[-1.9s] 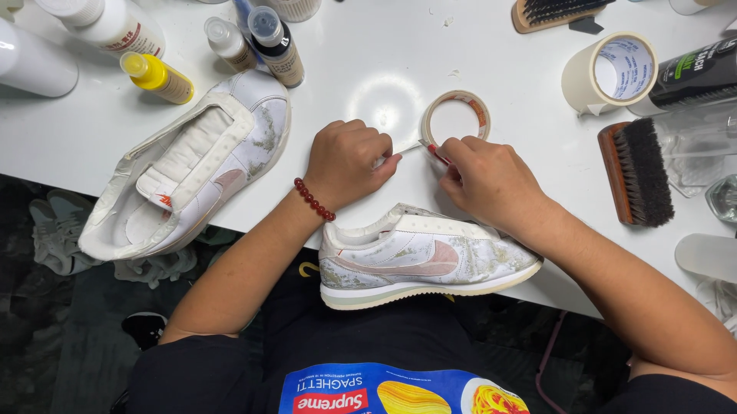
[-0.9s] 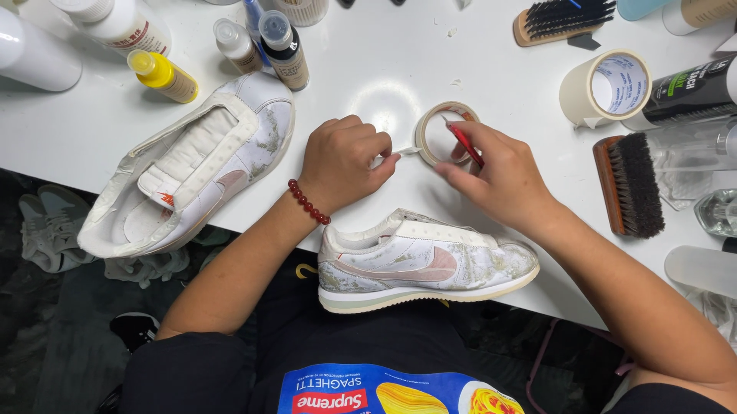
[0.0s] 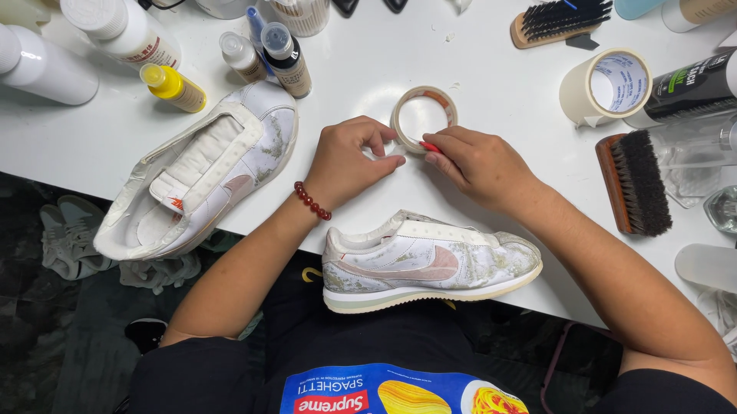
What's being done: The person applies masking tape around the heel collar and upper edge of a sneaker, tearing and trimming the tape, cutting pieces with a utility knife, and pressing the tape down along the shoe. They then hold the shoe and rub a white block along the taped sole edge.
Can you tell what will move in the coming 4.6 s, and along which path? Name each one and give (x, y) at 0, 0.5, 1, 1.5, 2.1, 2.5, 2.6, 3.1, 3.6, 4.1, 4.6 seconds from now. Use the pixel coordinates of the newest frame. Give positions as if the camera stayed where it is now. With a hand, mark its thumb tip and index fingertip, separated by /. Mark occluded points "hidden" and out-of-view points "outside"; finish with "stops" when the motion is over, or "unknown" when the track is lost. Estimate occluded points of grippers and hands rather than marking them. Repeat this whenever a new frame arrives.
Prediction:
narrow masking tape roll: (424, 120) (436, 94) (441, 89) (439, 99) (436, 103) (435, 109) (439, 108) (502, 108) (511, 107) stops
red utility knife: (431, 147) (436, 139) (429, 141) (423, 153) (419, 156) (438, 151) (442, 151) (480, 144) (494, 160) (509, 149) (509, 149)
strip of masking tape: (389, 149) (394, 135) (405, 138) (404, 140) (402, 146) (394, 140) (395, 134) (387, 141) (402, 171) (435, 223) (404, 219)
left hand: (399, 161)/(377, 160) (400, 147)/(386, 147) (409, 158)/(392, 160) (406, 162)/(394, 162) (403, 162)/(391, 164) (395, 155)/(383, 153) (389, 148)/(378, 144) (378, 149)/(369, 145) (392, 190)/(385, 181) (410, 236)/(413, 222) (375, 230)/(375, 218)
right hand: (429, 160)/(431, 144) (440, 146)/(437, 148) (435, 151)/(435, 155) (427, 161)/(437, 161) (430, 164)/(447, 167) (440, 164)/(456, 168) (447, 159)/(463, 163) (488, 152)/(500, 154) (491, 186)/(507, 160) (462, 228)/(452, 231) (438, 223)/(433, 218)

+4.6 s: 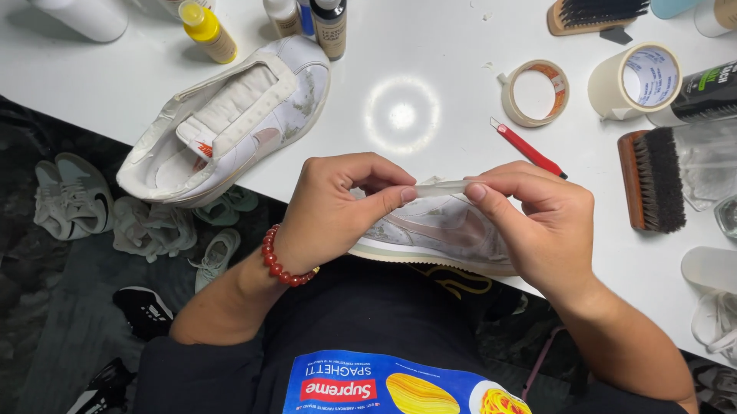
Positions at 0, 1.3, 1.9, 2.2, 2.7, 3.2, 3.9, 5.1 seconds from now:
strip of masking tape: (441, 187) (407, 193) (409, 199) (408, 204) (411, 202) (413, 196) (411, 201) (410, 208)
left hand: (411, 196)/(411, 185) (382, 174)/(380, 163) (383, 201)/(388, 195) (377, 208)/(385, 199) (378, 210)/(386, 201) (385, 206)/(391, 198) (384, 206)/(388, 199) (378, 211)/(387, 204)
right hand: (475, 193)/(468, 190) (444, 188)/(440, 174) (447, 195)/(436, 181) (446, 198)/(436, 185) (453, 192)/(440, 173) (447, 185)/(448, 167) (444, 195)/(431, 176) (439, 200)/(439, 207)

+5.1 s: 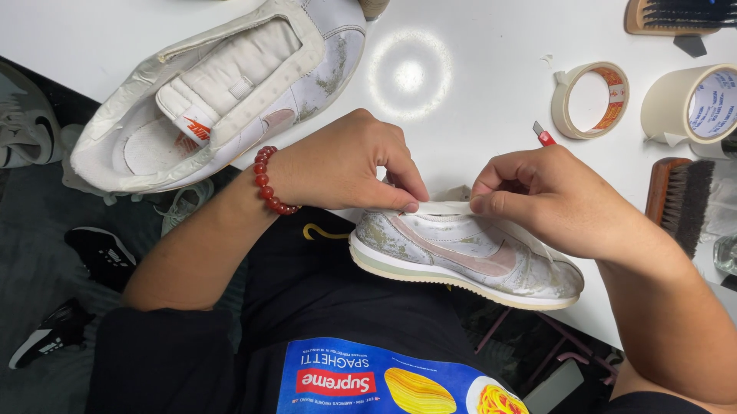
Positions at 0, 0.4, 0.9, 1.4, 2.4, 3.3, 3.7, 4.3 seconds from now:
white sneaker with pink swoosh: (463, 250) (466, 250) (466, 250) (466, 250) (473, 264) stops
strip of masking tape: (444, 208) (446, 194) (489, 120) (465, 212) (454, 221) (459, 215) stops
left hand: (410, 209)/(421, 201) (418, 198)/(427, 179) (433, 172)/(451, 110) (446, 212)/(453, 130) (445, 220)/(441, 217) (451, 226)/(438, 213) (462, 224)/(445, 221) (458, 226)/(439, 228)
right hand: (478, 203)/(473, 209) (483, 191)/(479, 189) (492, 181)/(489, 160) (488, 220)/(495, 215) (464, 222)/(475, 214) (481, 214)/(473, 214) (484, 219)/(475, 219) (479, 221)/(467, 219)

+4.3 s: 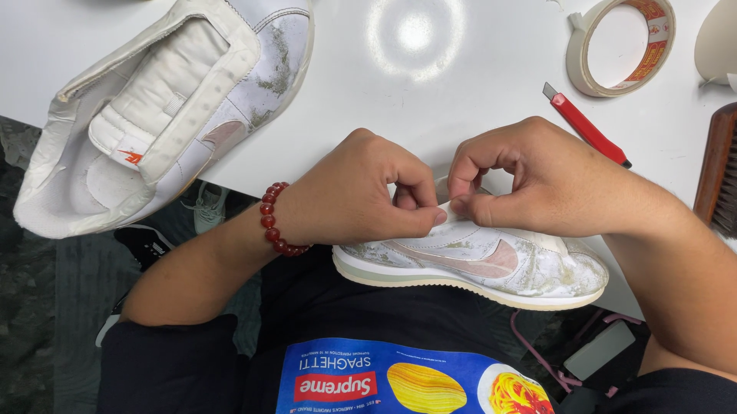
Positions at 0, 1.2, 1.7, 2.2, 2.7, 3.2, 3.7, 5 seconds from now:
strip of masking tape: (447, 213) (450, 222) (447, 220) (445, 217) (445, 218) (446, 222) (438, 217) (433, 226)
left hand: (440, 223)/(421, 224) (441, 232)/(417, 231) (440, 229)/(413, 227) (432, 230)/(410, 227) (431, 233)/(405, 229) (429, 236)/(410, 236) (431, 232)/(407, 230) (415, 240)/(410, 232)
right hand: (470, 211)/(457, 208) (480, 225)/(470, 217) (472, 222)/(465, 211) (482, 219)/(460, 199) (458, 236)/(457, 206) (489, 217)/(463, 193) (469, 220)/(448, 203) (486, 243)/(447, 196)

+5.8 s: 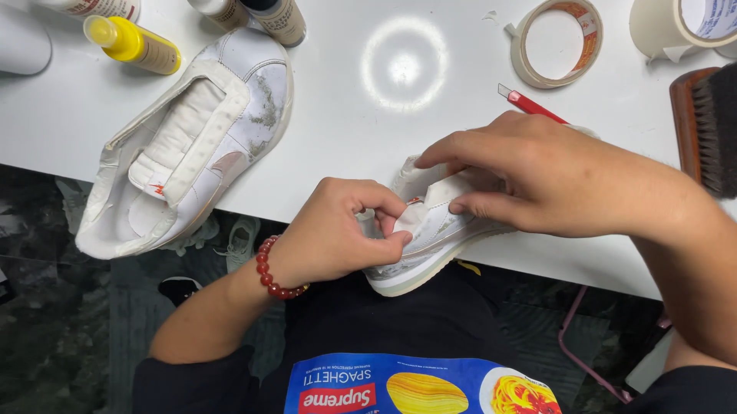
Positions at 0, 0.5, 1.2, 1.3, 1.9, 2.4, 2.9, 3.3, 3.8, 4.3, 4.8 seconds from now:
white sneaker with pink swoosh: (461, 219) (478, 201) (484, 200) (483, 199) (490, 194) stops
strip of masking tape: (411, 219) (415, 195) (416, 193) (415, 192) (419, 192) (421, 191) (419, 201) (422, 202) (421, 201) (424, 203) (425, 205)
left hand: (406, 240)/(408, 222) (417, 203)/(409, 196) (423, 199)/(414, 188) (423, 197)/(412, 190) (428, 201)/(409, 196) (433, 198)/(413, 197) (431, 211)/(416, 201) (423, 211)/(407, 204) (423, 211)/(408, 204) (427, 214)/(412, 210) (422, 207)/(411, 201)
right hand: (462, 218)/(419, 166) (459, 176)/(475, 149) (461, 173)/(481, 149) (461, 172)/(481, 149) (466, 172)/(486, 145) (464, 174)/(486, 145) (463, 175)/(489, 147) stops

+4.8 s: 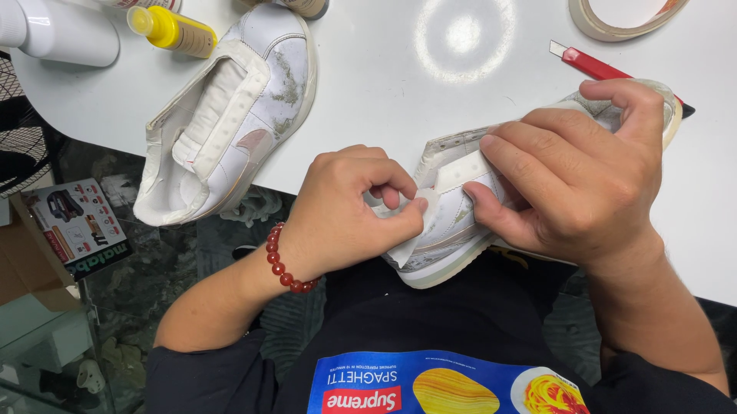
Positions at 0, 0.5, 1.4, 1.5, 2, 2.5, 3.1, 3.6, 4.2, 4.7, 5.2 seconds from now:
left hand: (419, 206)/(412, 199) (429, 214)/(415, 209) (426, 233)/(416, 217) (429, 232)/(414, 220) (425, 243)/(411, 221) (420, 237)/(415, 223) (424, 237)/(424, 194) (428, 222)/(427, 196) (417, 245)/(428, 184) (424, 238)/(430, 185) (418, 245)/(430, 184)

